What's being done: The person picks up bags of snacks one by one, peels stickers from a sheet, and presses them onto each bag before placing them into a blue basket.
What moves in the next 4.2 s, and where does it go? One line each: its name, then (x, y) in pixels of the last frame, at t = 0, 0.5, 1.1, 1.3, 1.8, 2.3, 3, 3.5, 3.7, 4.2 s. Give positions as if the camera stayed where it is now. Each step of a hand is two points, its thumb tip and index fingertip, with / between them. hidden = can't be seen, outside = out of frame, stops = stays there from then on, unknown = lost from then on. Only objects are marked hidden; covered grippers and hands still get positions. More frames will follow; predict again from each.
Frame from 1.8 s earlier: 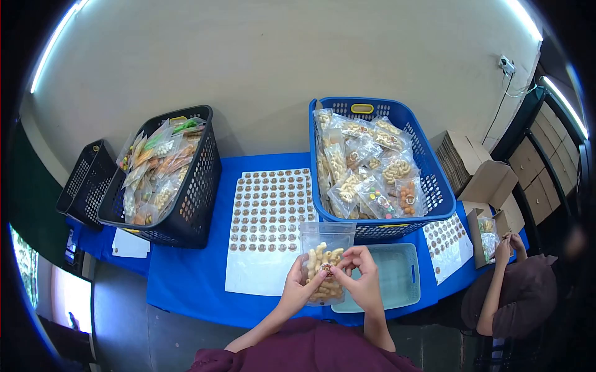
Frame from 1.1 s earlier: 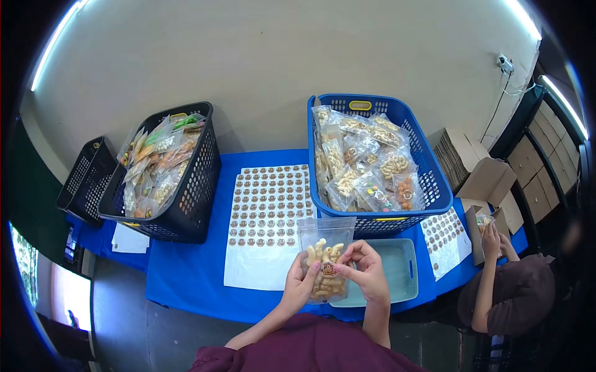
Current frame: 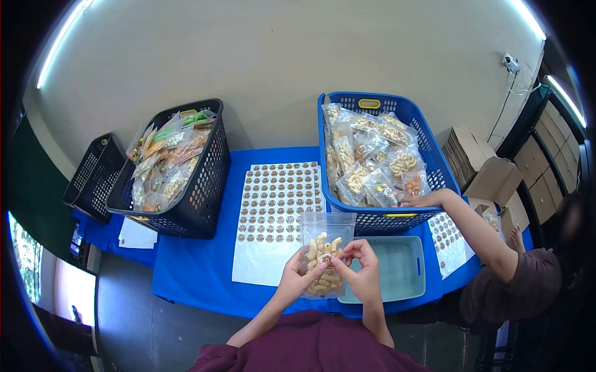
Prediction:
clear bag of pale snacks: (326, 257) (329, 257) (325, 254) (324, 255) (313, 252) (282, 260) (283, 292) (264, 272) (252, 263) (274, 263)
round brown sticker: (327, 261) (327, 263) (324, 259) (325, 259) (313, 258) (283, 266) (281, 296) (264, 277) (251, 268) (275, 268)
left hand: (322, 264)/(318, 246) (322, 267)/(319, 246) (321, 265)/(318, 246) (318, 265)/(316, 248) (308, 250)/(309, 243) (277, 270)/(280, 253) (272, 299)/(280, 287) (259, 280)/(263, 268) (250, 271)/(253, 262) (272, 272)/(272, 261)
right hand: (333, 260)/(346, 253) (330, 261)/(341, 247) (327, 252)/(331, 251) (329, 251)/(331, 250) (312, 267)/(322, 250) (288, 266)/(295, 262) (284, 293)/(288, 288) (265, 272)/(267, 267) (250, 266)/(252, 261) (279, 261)/(277, 261)

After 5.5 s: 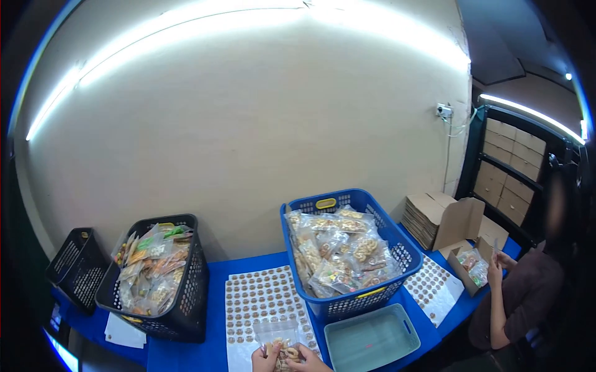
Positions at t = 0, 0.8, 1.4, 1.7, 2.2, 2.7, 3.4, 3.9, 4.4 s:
clear bag of pale snacks: (279, 350) (324, 353) (290, 354) (278, 356) (253, 346) (268, 359) (288, 354) (265, 352) (252, 345)
round brown sticker: (282, 355) (328, 353) hidden hidden hidden hidden hidden hidden hidden
left hand: (279, 346)/(280, 346) (321, 355)/(318, 351) (288, 336)/(290, 338) (271, 339)/(273, 339) (235, 321)/(238, 325) (275, 343)/(280, 344) (283, 344)/(282, 344) (248, 332)/(248, 333) (216, 306)/(226, 318)
right hand: (286, 359)/(287, 351) (329, 348)/(331, 346) (308, 351)/(313, 341) (281, 349)/(285, 349) (267, 350)/(273, 351) (275, 359)/(270, 347) (291, 352)/(293, 349) (269, 357)/(276, 354) (289, 353)/(284, 352)

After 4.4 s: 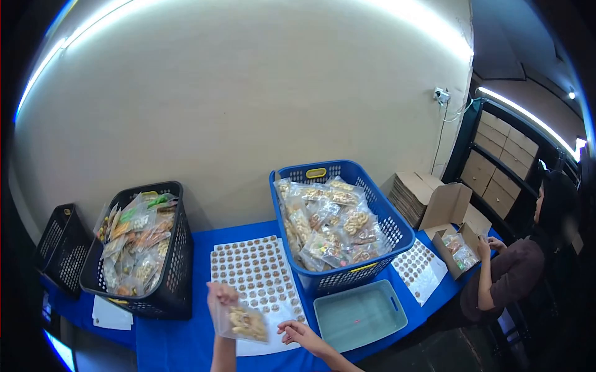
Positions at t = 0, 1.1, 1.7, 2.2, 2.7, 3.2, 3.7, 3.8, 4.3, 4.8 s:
clear bag of pale snacks: (242, 322) (485, 292) (351, 235) stops
clear bag of orange snack balls: hidden hidden hidden hidden hidden (186, 200) (299, 339) (299, 324) (230, 339) (170, 355)
left hand: (207, 283)/(219, 296) (214, 324)/(221, 316) (197, 314)/(198, 313) (158, 241)/(158, 234) (164, 232)/(162, 228) (191, 224)/(185, 210) (303, 354)/(308, 350) (294, 353)/(298, 348) (236, 340)/(240, 337) (168, 355)/(173, 348)
right hand: (285, 330)/(279, 330) (442, 292)/(437, 282) (389, 290)/(390, 281) (402, 304)/(402, 299) (417, 313)/(417, 308) (413, 313)/(410, 310) (316, 335)/(306, 331) (314, 335)/(311, 324) (265, 337)/(262, 330) (273, 318)/(280, 303)

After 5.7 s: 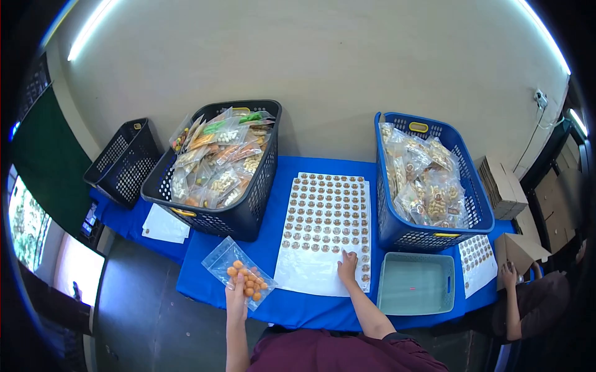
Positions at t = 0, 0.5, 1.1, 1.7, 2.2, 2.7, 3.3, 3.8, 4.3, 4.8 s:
clear bag of orange snack balls: (240, 274) (299, 260) (361, 255) (357, 263) (371, 267) (367, 265) (371, 275) (400, 277) (417, 287) (411, 285)
round brown sticker: (346, 251) (352, 256) (365, 261) (361, 270) (373, 273) (378, 279) (373, 280) (402, 281) (418, 291) (410, 288)
left hand: (241, 274)/(246, 267) (299, 260)/(302, 252) (355, 255)/(362, 251) (357, 273)/(359, 259) (362, 267)/(368, 267) (361, 265)/(368, 266) (364, 277)/(370, 273) (398, 282)/(400, 278) (412, 295)/(414, 288) (410, 293)/(410, 283)
right hand: (337, 264)/(344, 251) (355, 260)/(355, 258) (371, 264)/(377, 251) (366, 272)/(374, 258) (377, 279)/(390, 267) (383, 283)/(395, 274) (379, 284)/(391, 271) (408, 286)/(424, 274) (421, 290)/(421, 285) (411, 282)/(413, 278)

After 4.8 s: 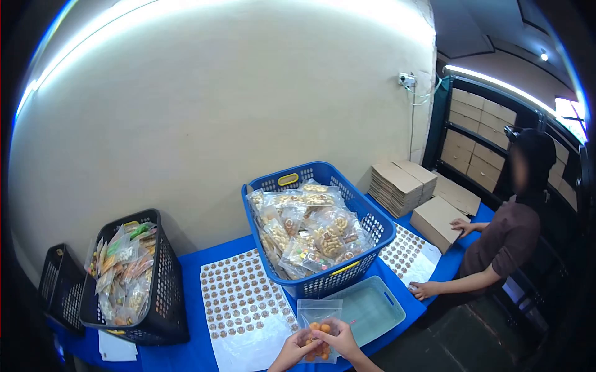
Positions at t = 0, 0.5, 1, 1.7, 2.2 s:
clear bag of orange snack balls: (319, 333) (300, 323) (303, 324) (299, 321) (380, 305)
round brown sticker: (317, 338) (301, 326) (306, 329) (303, 328) (383, 313)
left hand: (320, 341)/(320, 331) (300, 327)/(302, 322) (297, 329)/(300, 321) (302, 324)/(298, 317) (380, 313)/(378, 307)
right hand: (317, 332)/(319, 326) (306, 323)/(305, 319) (311, 326)/(307, 318) (309, 329)/(306, 319) (391, 309)/(384, 307)

